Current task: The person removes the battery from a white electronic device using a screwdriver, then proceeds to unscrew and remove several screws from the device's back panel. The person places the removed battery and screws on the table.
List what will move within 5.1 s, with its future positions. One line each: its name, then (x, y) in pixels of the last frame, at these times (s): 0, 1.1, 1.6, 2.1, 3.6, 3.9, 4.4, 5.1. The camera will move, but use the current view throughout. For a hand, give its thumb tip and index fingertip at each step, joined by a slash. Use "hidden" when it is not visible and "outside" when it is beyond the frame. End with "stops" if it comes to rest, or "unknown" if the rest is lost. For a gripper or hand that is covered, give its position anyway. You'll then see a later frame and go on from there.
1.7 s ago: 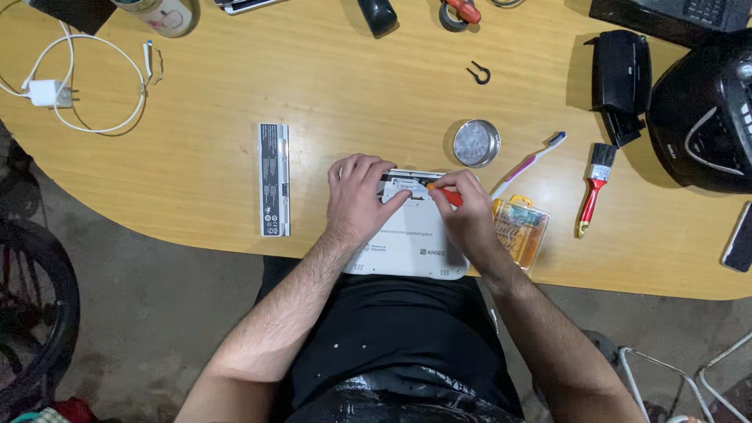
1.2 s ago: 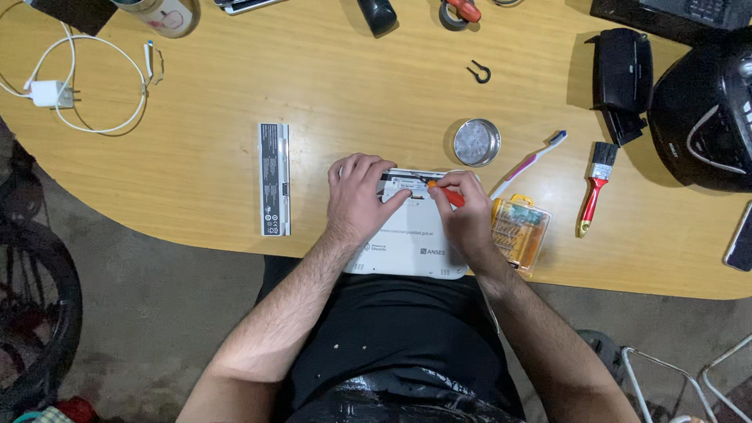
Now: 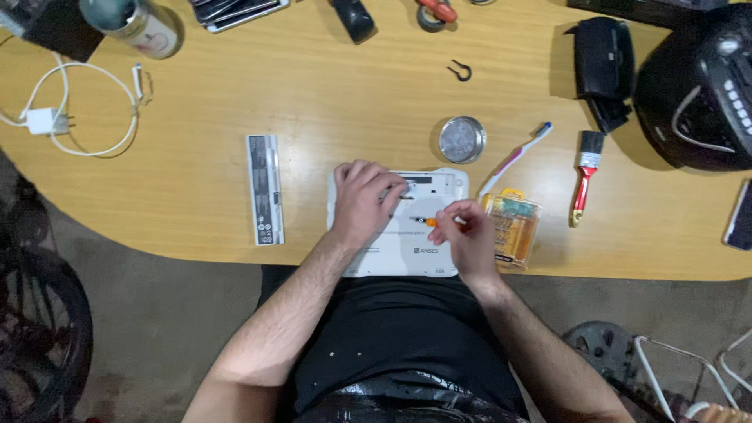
orange-handled screwdriver: (439, 221) (450, 239) (460, 230) (478, 243) (470, 277) (462, 272) (460, 268) (466, 276)
left hand: (405, 185)/(403, 184) (359, 212)/(331, 174) (374, 224)/(325, 180) (330, 207)/(324, 186) (439, 277)/(448, 223) stops
right hand: (441, 213)/(445, 211) (438, 238)/(454, 225) (483, 209)/(472, 212) (506, 225)/(491, 227) (463, 280)/(467, 274) (459, 272)/(466, 269) (456, 273)/(461, 262) (463, 276)/(466, 275)

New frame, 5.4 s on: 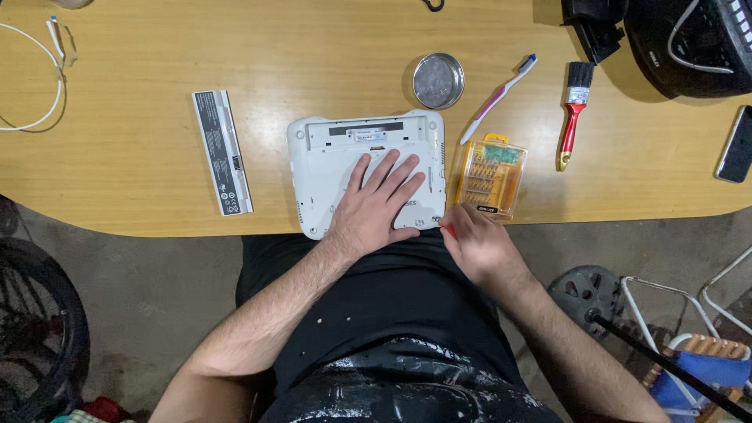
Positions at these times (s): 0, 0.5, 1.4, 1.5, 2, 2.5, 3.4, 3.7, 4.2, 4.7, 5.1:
right hand: (443, 231)/(446, 228) (438, 223)/(452, 225) (429, 224)/(446, 209) (435, 225)/(443, 214) (433, 231)/(441, 217) (440, 232)/(435, 218) (437, 231)/(434, 205) (441, 230)/(434, 215) stops

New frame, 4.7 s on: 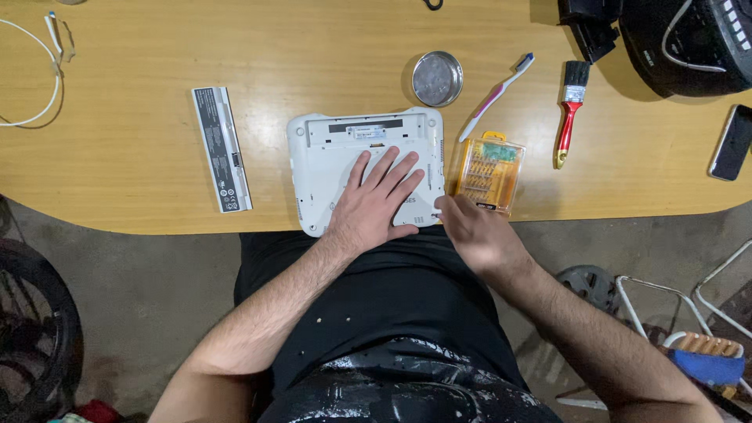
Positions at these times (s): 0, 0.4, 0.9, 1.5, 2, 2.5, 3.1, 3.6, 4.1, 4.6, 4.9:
orange-handled screwdriver: hidden hidden (450, 219) (476, 199) (474, 196) (470, 202) (460, 212) (429, 227) (434, 224) (431, 210) (424, 208)
white laptop: (367, 172) (367, 171) (366, 171) (370, 172) (372, 173) (372, 173) (372, 173) (368, 174) (362, 164) (362, 155) (362, 147)
left hand: (416, 231)/(422, 172) (419, 231)/(423, 171) (418, 231)/(424, 171) (429, 205)/(426, 174) (434, 189)/(442, 177) (435, 119)/(434, 117) (381, 143)/(393, 144) (400, 230)/(405, 194) (396, 221)/(403, 183) (401, 209)/(404, 175) (403, 202)/(403, 169)
right hand: (443, 220)/(440, 211) (439, 221)/(436, 208) (454, 222)/(446, 217) (467, 205)/(486, 192) (465, 202)/(482, 184) (460, 204)/(475, 189) (452, 211)/(465, 201) (424, 230)/(427, 225) (429, 225)/(432, 221) (426, 210)/(430, 205) (420, 208)/(422, 205)

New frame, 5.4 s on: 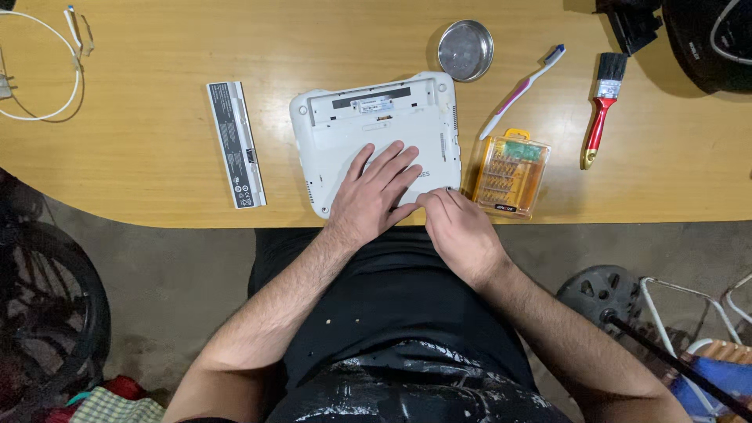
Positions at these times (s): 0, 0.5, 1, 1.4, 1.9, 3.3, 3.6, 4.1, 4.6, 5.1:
right hand: (430, 208)/(420, 201) (415, 210)/(417, 204) (419, 222)/(411, 209) (415, 221)/(414, 204) (424, 216)/(425, 197) (434, 212)/(433, 204) (434, 213)/(427, 201) (422, 208)/(421, 189) (424, 218)/(420, 201) (420, 222)/(402, 203)

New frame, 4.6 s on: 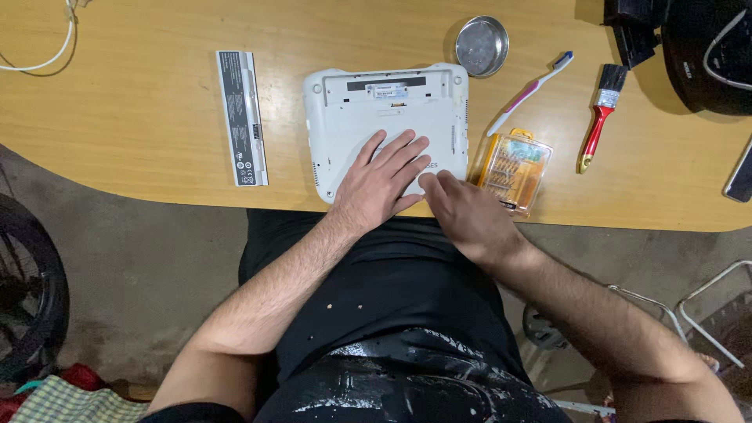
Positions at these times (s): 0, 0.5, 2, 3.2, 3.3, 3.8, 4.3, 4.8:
orange-handled screwdriver: hidden hidden hidden (462, 196) (467, 194) (463, 193) (495, 193) (509, 199)
round metal tin: (482, 47) (482, 47) (482, 47) (482, 47) (482, 47) (482, 47) (485, 45) (492, 100)
left hand: (420, 196)/(431, 157) (420, 196)/(430, 157) (420, 196)/(430, 157) (422, 195)/(430, 158) (423, 195)/(428, 159) (428, 182)/(424, 179) (482, 113)/(479, 106) (496, 134)/(492, 130)
right hand: (432, 207)/(429, 190) (430, 210)/(414, 189) (425, 199)/(425, 186) (455, 200)/(456, 182) (462, 195)/(468, 177) (458, 195)/(467, 185) (483, 191)/(495, 195) (500, 198)/(510, 200)

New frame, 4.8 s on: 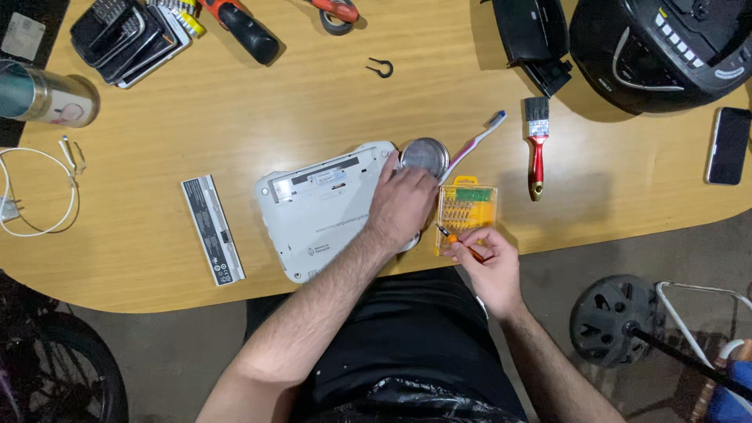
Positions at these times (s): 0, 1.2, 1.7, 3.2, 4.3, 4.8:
orange-handled screwdriver: (463, 246) (349, 275) hidden hidden hidden hidden
left hand: (435, 189)/(433, 186) (332, 275)/(317, 250) stops
right hand: (454, 246)/(464, 247) (342, 282)/(340, 273) (323, 291)/(327, 276) (327, 293)/(311, 290) (329, 277)/(336, 270) (332, 280)/(342, 273)

